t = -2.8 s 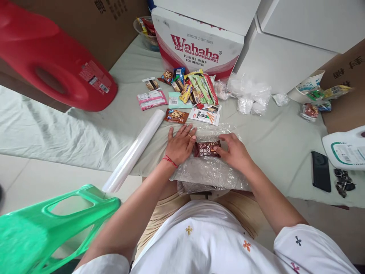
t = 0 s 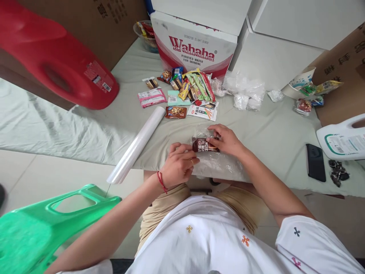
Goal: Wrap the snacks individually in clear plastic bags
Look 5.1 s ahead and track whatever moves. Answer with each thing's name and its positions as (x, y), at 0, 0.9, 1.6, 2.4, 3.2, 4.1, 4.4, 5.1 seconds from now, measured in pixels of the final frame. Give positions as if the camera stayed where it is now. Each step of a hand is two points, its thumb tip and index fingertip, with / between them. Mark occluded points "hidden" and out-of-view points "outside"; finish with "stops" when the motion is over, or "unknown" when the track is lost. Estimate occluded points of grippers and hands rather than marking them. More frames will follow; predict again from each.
clear plastic wrap sheet: (214, 158) (211, 158) (211, 158) (207, 158) (205, 156) (206, 157) (206, 156) (209, 152)
left hand: (192, 164)/(201, 164) (195, 147)/(187, 133) (181, 141)/(181, 143) (177, 144)/(178, 146) (188, 145)/(191, 143) (184, 150)/(194, 146) (202, 152)/(209, 149) (195, 152)/(207, 151)
right hand: (208, 138)/(207, 130) (208, 133)/(203, 123) (208, 147)/(197, 140) (205, 145)/(203, 130) (205, 146)/(197, 142) (205, 150)/(198, 150) (217, 152)/(210, 152) (222, 152)/(216, 151)

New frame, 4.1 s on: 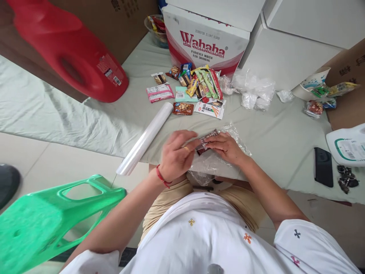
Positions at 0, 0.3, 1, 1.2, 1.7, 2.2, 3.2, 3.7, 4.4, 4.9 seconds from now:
brown cocoa wafer packet: (206, 142) (212, 140) (214, 141) (210, 141) (201, 144) (200, 144) (215, 138) (214, 138) (216, 140) (205, 140)
clear plastic wrap sheet: (212, 155) (211, 153) (215, 150) (210, 151) (204, 150) (196, 146) (214, 138) (214, 138) (214, 140) (204, 140)
left hand: (191, 146)/(201, 143) (207, 150)/(215, 147) (201, 149)/(212, 149) (200, 148)/(209, 151) (210, 172)/(200, 153) (178, 147)/(177, 153) (213, 145)/(210, 131) (213, 145)/(214, 132) (211, 140)/(214, 133) (206, 142)/(204, 131)
right hand: (210, 147)/(203, 148) (222, 151)/(216, 150) (228, 151)/(222, 149) (211, 134)/(207, 134) (206, 133)/(205, 135) (206, 133)/(205, 135) (226, 115)/(223, 118) (237, 113)/(237, 124) (223, 127)/(227, 130) (208, 142)/(206, 135)

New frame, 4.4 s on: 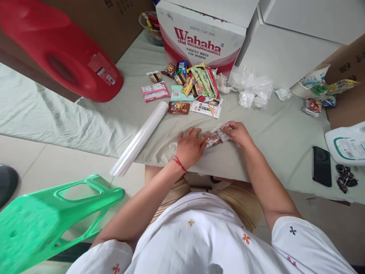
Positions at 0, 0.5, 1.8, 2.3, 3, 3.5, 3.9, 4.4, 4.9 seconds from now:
brown cocoa wafer packet: (212, 139) (200, 139) (203, 144) (205, 142) (204, 139) (200, 141) (198, 144) (202, 158) (238, 153)
clear plastic wrap sheet: (210, 139) (199, 140) (202, 144) (204, 140) (204, 139) (200, 141) (198, 144) (200, 152) (238, 153)
left hand: (206, 140)/(210, 132) (201, 142)/(200, 130) (200, 145)/(195, 148) (202, 144)/(206, 141) (202, 143)/(202, 132) (203, 144)/(201, 134) (199, 152)/(199, 131) (210, 147)/(203, 136) (207, 145)/(203, 137)
right hand: (219, 126)/(224, 130) (203, 142)/(201, 134) (200, 145)/(201, 137) (203, 150)/(201, 129) (205, 149)/(206, 125) (205, 146)/(196, 134) (204, 145)/(196, 138) (207, 149)/(199, 148) (241, 156)/(241, 156)

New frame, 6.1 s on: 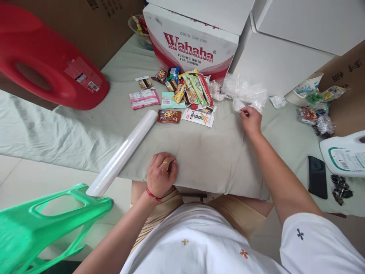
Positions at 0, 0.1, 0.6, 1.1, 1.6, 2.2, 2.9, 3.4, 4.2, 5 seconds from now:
clear plastic wrap sheet: (240, 105) (242, 108) (204, 160) (198, 164) (200, 165) (207, 174) (221, 179) (209, 169) (205, 165) (201, 163)
left hand: (173, 161)/(175, 162) (175, 161)/(176, 161) (206, 164)/(200, 165) (186, 159)/(183, 162) (173, 155)/(182, 160) (197, 182)/(194, 169) (211, 184)/(206, 180) (194, 164)/(194, 172) (193, 160)/(195, 164) (178, 153)/(176, 160)
right hand: (241, 112)/(239, 112) (243, 115)/(244, 116) (219, 160)/(222, 161) (227, 161)/(228, 157) (217, 165)/(219, 164) (222, 170)/(223, 164) (226, 173)/(227, 174) (235, 168)/(237, 166) (200, 173)/(203, 173) (218, 162)/(218, 166)

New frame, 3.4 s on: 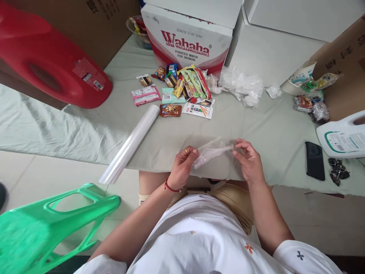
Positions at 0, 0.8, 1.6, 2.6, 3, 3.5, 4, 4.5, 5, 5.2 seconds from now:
clear plastic wrap sheet: (211, 152) (208, 148) (203, 147) (223, 126) (233, 124) (228, 139) (230, 135) (212, 148) (210, 150) (207, 150)
left hand: (197, 149)/(197, 158) (195, 146)/(198, 151) (181, 140)/(180, 149) (192, 103)/(186, 99) (232, 134)/(223, 137) (219, 126)/(218, 130) (207, 122)/(206, 129) (187, 129)/(186, 134) (183, 140)/(182, 148) (177, 145)/(170, 140)
right hand: (235, 152)/(237, 152) (203, 158)/(205, 159) (219, 148)/(220, 153) (248, 150)/(245, 151) (215, 153)/(210, 153) (249, 143)/(243, 139) (245, 128)/(246, 133) (244, 150)/(247, 145) (235, 134)/(232, 138) (230, 132)/(228, 137)

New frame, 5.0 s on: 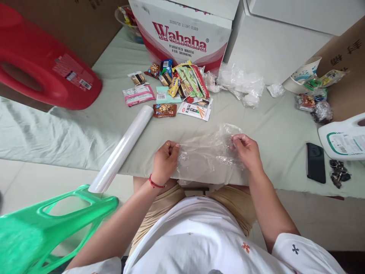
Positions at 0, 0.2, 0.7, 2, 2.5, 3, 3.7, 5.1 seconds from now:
clear plastic wrap sheet: (208, 154) (205, 154) (213, 148) (210, 136) (218, 129) (220, 129) (217, 131) (210, 144)
left hand: (179, 144)/(178, 151) (172, 149)/(165, 144) (204, 144)/(196, 123) (192, 119)/(195, 113) (199, 134)/(199, 121) (198, 135)/(200, 122) (195, 124)/(192, 118) (185, 143)/(185, 126)
right hand: (234, 137)/(231, 140) (228, 135)/(227, 140) (227, 133)/(225, 139) (228, 115)/(225, 122) (234, 126)/(234, 127) (267, 110)/(242, 120) (235, 144)/(235, 147) (237, 133)/(237, 138)

